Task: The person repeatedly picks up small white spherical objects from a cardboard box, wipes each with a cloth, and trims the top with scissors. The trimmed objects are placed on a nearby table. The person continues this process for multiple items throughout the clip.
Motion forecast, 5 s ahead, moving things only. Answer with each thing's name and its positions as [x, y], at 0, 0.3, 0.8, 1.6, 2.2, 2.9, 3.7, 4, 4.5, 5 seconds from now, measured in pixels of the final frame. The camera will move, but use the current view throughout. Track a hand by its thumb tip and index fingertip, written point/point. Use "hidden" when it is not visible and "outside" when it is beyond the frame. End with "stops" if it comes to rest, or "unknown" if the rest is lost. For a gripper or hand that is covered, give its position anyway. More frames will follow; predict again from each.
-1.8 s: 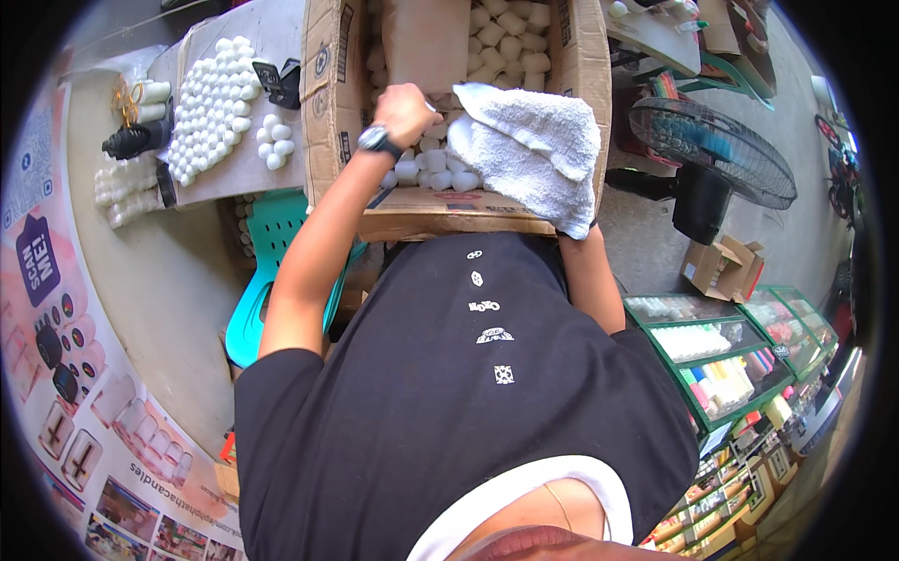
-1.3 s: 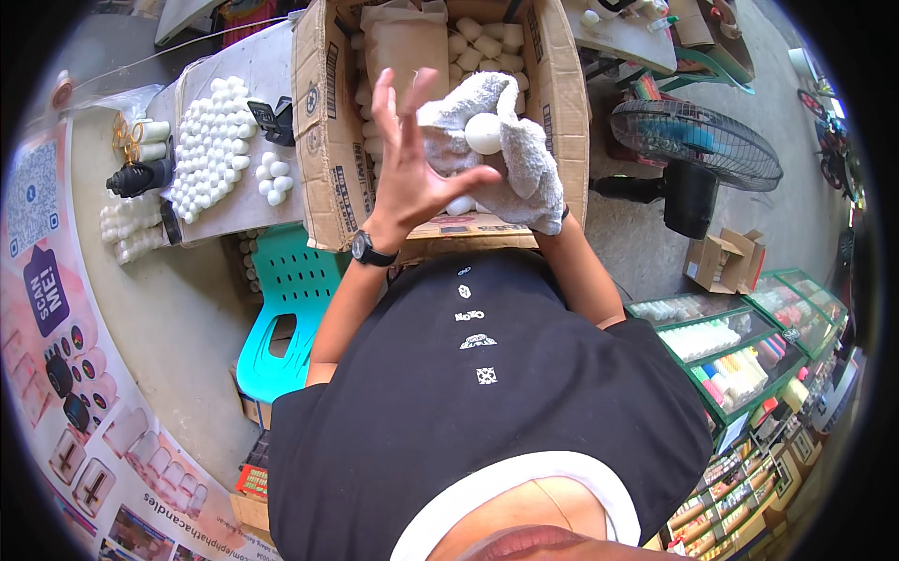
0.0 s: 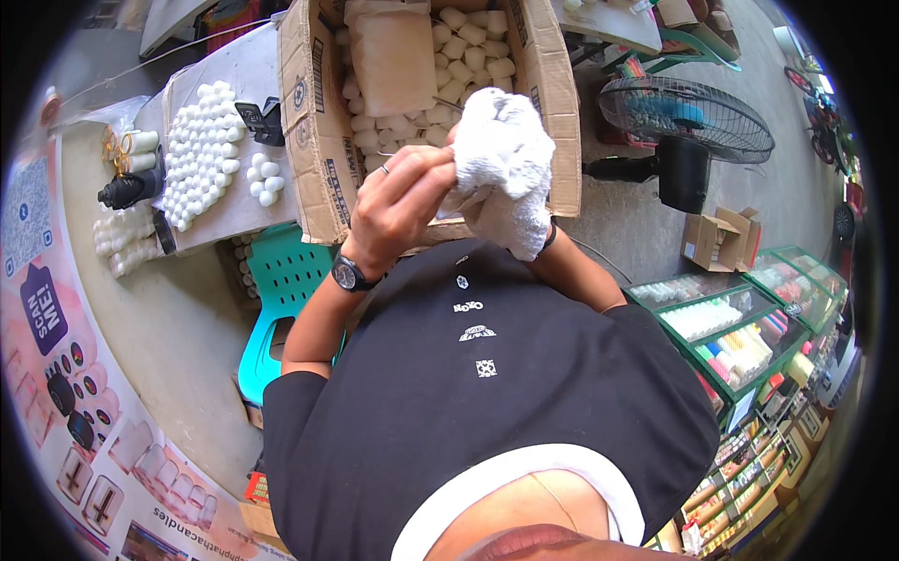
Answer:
white cloth: [503, 161] [514, 175] [496, 169] [523, 182] [498, 164] [466, 138] [403, 186] stops
small white candle: hidden [503, 142] [501, 145] [499, 150] [445, 161] [389, 142] [338, 150] [337, 131] [352, 126] [351, 128]
scissors with clear handles: hidden hidden hidden hidden hidden hidden [428, 129] [243, 199] [366, 237] [376, 245]
left hand: [448, 172]/[455, 162] [456, 169]/[449, 151] [463, 135]/[446, 135] [496, 186]/[488, 116] [471, 153]/[438, 146] [362, 107]/[398, 163] [366, 146]/[328, 132] [319, 139]/[337, 113] [317, 117]/[347, 96] [340, 113]/[356, 99]
right hand: [462, 168]/[456, 143] [469, 169]/[462, 128] [442, 180]/[441, 138] [493, 148]/[472, 104] [441, 178]/[448, 127] [457, 114]/[438, 102] [446, 130]/[458, 125] [441, 151]/[469, 159] [426, 178]/[465, 186] [433, 180]/[465, 191]

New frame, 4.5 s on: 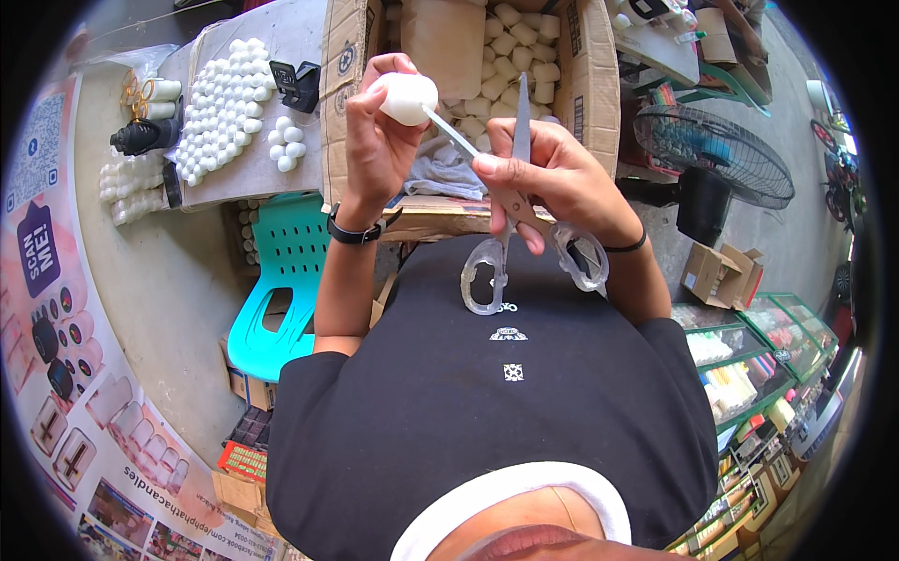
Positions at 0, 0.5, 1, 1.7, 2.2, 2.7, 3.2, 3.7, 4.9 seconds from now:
white cloth: [445, 173] [445, 173] [445, 173] [445, 173] [445, 173] [431, 169] [430, 172] [468, 106] hidden
small white candle: [406, 98] [407, 100] [421, 110] [421, 67] [414, 65] [413, 73] [389, 90] [446, 126] hidden
scissors with clear handles: [517, 205] [523, 216] [469, 194] [562, 256] [512, 140] [514, 132] [514, 132] hidden hidden
left hand: [373, 82]/[405, 67] [401, 81]/[416, 72] [433, 80]/[414, 88] [386, 59]/[408, 27] [378, 61]/[406, 41] [377, 55]/[417, 55] [341, 61]/[400, 70] [412, 94]/[452, 109] [495, 122]/[498, 108]
right hand: [487, 164]/[520, 179] [494, 167]/[519, 185] [492, 160]/[489, 138] [517, 110]/[519, 136] [517, 143]/[521, 132] [453, 182]/[454, 181] [448, 185]/[456, 179] [471, 79]/[482, 83] [437, 87]/[456, 36]

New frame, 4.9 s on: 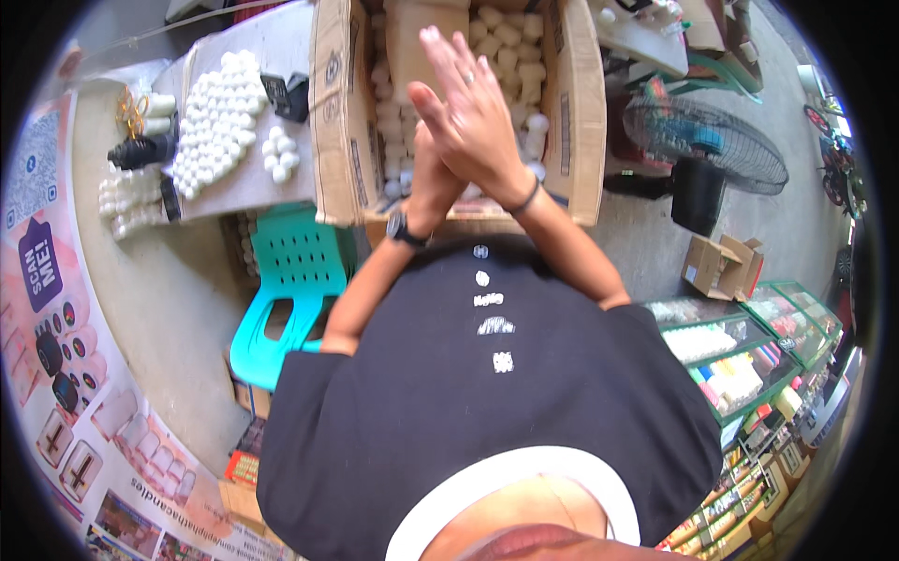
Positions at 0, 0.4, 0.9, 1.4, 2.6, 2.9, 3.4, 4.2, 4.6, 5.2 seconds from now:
small white candle: hidden [437, 134] [429, 128] [419, 117] [396, 104] [385, 111] [369, 102] [399, 105] [405, 127] [417, 132]
scissors with clear handles: hidden hidden [512, 123] hidden [467, 140] [464, 137] [493, 130] stops
left hand: [480, 125]/[482, 111] [476, 124]/[459, 125] [455, 130]/[418, 110] [410, 111]/[414, 94] [399, 98]/[406, 86] [406, 94]/[397, 91] [336, 114]/[331, 80] [359, 90]/[406, 88] [382, 114]/[420, 113] [396, 121]/[440, 111]
right hand: [417, 94]/[435, 42] [554, 59]/[482, 51] [515, 116]/[527, 112] [515, 111]/[513, 107] [479, 147]/[487, 136] [481, 148]/[474, 134] [494, 112]/[485, 111] [482, 89]/[486, 70] [609, 239]/[579, 51] [465, 127]/[454, 78]

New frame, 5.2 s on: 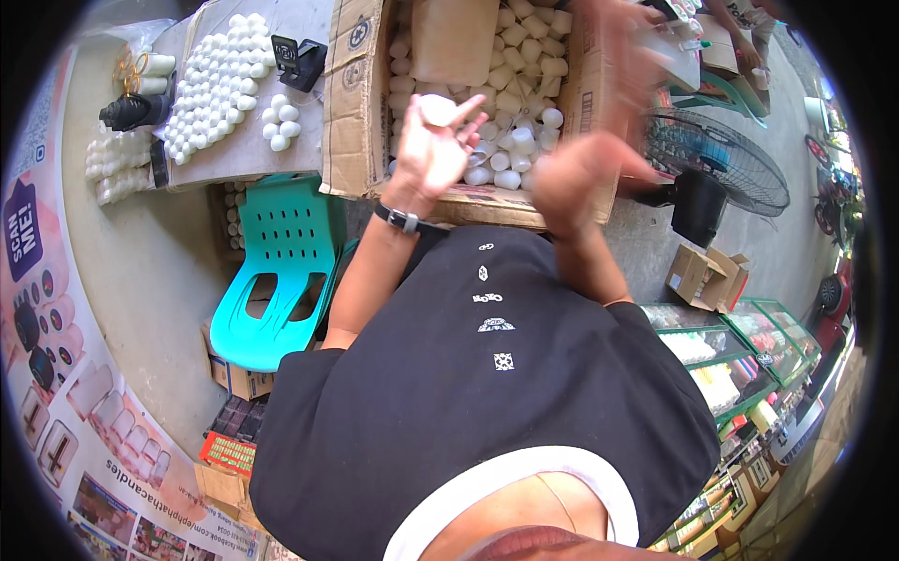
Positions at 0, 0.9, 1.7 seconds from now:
white cloth: [473, 160] [436, 161] [507, 100]
small white candle: [437, 109] [302, 93] [273, 137]
left hand: [416, 95]/[462, 91] [323, 92]/[290, 76] [280, 131]/[280, 133]
right hand: [513, 106]/[500, 56] [464, 162]/[463, 139] [534, 103]/[546, 108]

